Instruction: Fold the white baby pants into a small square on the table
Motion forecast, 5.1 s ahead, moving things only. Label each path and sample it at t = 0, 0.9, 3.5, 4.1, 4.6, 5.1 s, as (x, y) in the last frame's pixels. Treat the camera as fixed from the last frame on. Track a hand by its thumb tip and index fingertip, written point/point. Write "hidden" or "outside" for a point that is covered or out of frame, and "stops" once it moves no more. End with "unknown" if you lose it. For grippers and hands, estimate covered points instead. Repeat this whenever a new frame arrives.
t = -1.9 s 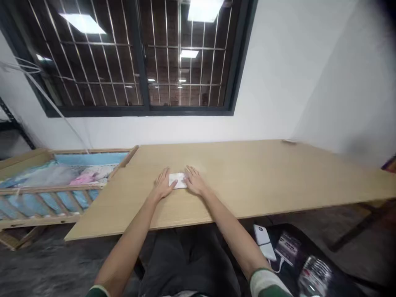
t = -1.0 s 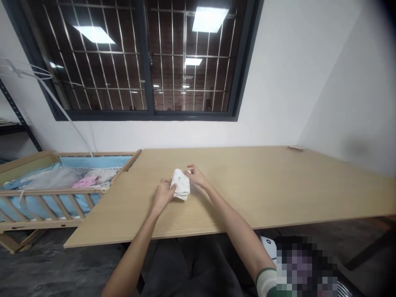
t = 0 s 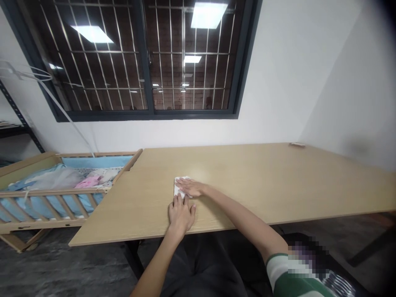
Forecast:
white patterned baby pants: (181, 187) (183, 188) (163, 204) (183, 189) (181, 193) (180, 190)
left hand: (193, 204)/(186, 195) (178, 192)/(174, 194) (112, 176)/(111, 172) (166, 162)/(167, 163) (171, 176)/(168, 172) (201, 195)/(195, 194)
right hand: (179, 190)/(175, 186) (186, 180)/(186, 178) (199, 172)/(194, 168) (200, 163)/(197, 162) (197, 173)/(194, 169) (197, 171)/(198, 166)

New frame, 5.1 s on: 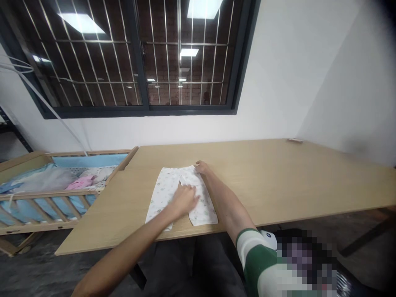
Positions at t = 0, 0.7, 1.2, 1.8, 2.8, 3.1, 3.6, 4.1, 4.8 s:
white patterned baby pants: (177, 190) (174, 193) (165, 198) (164, 199) (164, 199) (165, 198) (163, 196) (167, 207) (168, 195)
left hand: (199, 195)/(193, 194) (199, 211)/(199, 220) (152, 219)/(151, 231) (150, 225)/(146, 226) (170, 243)/(168, 225) (173, 240)/(169, 226) (157, 237)/(159, 224) (148, 251)/(161, 245) (158, 177)/(160, 178)

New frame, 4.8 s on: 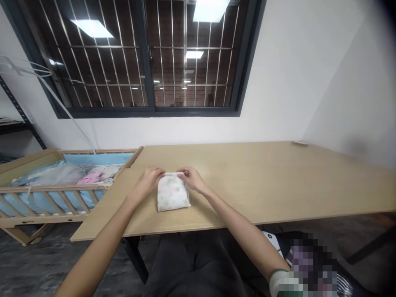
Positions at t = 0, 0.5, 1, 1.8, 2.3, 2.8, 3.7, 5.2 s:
white patterned baby pants: (173, 192) (175, 191) (175, 189) (175, 191) (175, 189) (177, 188) (178, 184) (178, 181)
left hand: (164, 175)/(166, 176) (171, 178)/(171, 177) (188, 215)/(180, 205) (182, 215)/(179, 204) (163, 201)/(165, 202) (167, 191)/(166, 190) (177, 183)/(173, 174) (169, 182)/(170, 177)
right hand: (179, 174)/(177, 173) (180, 174)/(180, 169) (160, 207)/(153, 200) (174, 180)/(173, 174) (185, 203)/(182, 200) (188, 186)/(186, 188) (181, 178)/(180, 170) (186, 177)/(187, 171)

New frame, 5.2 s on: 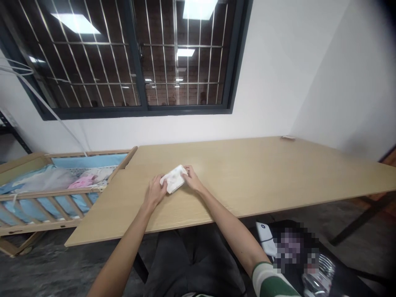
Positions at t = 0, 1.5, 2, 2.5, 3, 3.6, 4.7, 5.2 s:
white patterned baby pants: (174, 179) (173, 185) (174, 182) (173, 185) (174, 185) (128, 254) (114, 269) (97, 271)
left hand: (165, 181)/(166, 176) (186, 201)/(181, 189) (191, 201)/(183, 190) (187, 200)/(180, 189) (167, 186)/(162, 192) (117, 250)/(102, 262) unknown
right hand: (182, 174)/(182, 168) (169, 179)/(167, 170) (164, 195)/(158, 192) (169, 180)/(167, 174) (176, 175)/(175, 173) (141, 236)/(146, 224) (104, 270)/(118, 256) (141, 261)/(131, 257)

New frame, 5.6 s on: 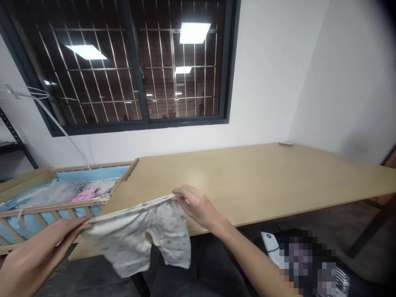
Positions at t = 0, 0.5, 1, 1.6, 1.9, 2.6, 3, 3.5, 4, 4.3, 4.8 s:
white patterned baby pants: (144, 233) (176, 195) (177, 199) (179, 200) (175, 200) (174, 200) (166, 203) (163, 210) (161, 200) (163, 202) (162, 208)
right hand: (175, 199)/(170, 195) (193, 161)/(189, 162) (191, 172)/(190, 171) (191, 178)/(188, 176) (191, 175)/(190, 174) (189, 173)/(189, 171) (170, 170)/(172, 167) (160, 176)/(160, 173) (140, 221)/(130, 207) (151, 233)/(140, 227) (159, 188)/(157, 183)

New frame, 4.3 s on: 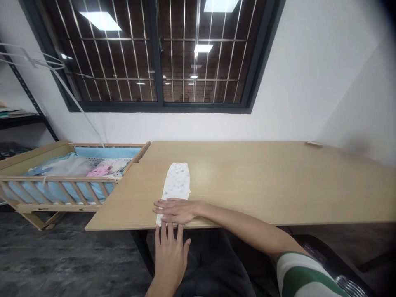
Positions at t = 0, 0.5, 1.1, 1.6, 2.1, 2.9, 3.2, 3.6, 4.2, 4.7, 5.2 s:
white patterned baby pants: (176, 191) (174, 195) (176, 193) (181, 200) (186, 198) (186, 189) (185, 188) (185, 191) (185, 191) (185, 191) (184, 188)
left hand: (186, 236)/(180, 220) (186, 236)/(181, 218) (168, 229)/(169, 217) (158, 237)/(171, 231) (168, 208)/(174, 203) (188, 198)/(182, 189) (194, 216)/(185, 209) (192, 216)/(187, 202) (182, 211)/(183, 202) (174, 203)/(176, 205) (172, 194)/(171, 193)
right hand: (163, 220)/(152, 211) (171, 175)/(169, 169) (175, 193)/(173, 194) (191, 230)/(183, 229) (197, 203)/(194, 199) (183, 178)/(181, 169) (172, 209)/(163, 201) (177, 186)/(172, 179) (183, 177)/(181, 168) (196, 210)/(194, 205) (197, 188)/(193, 187)

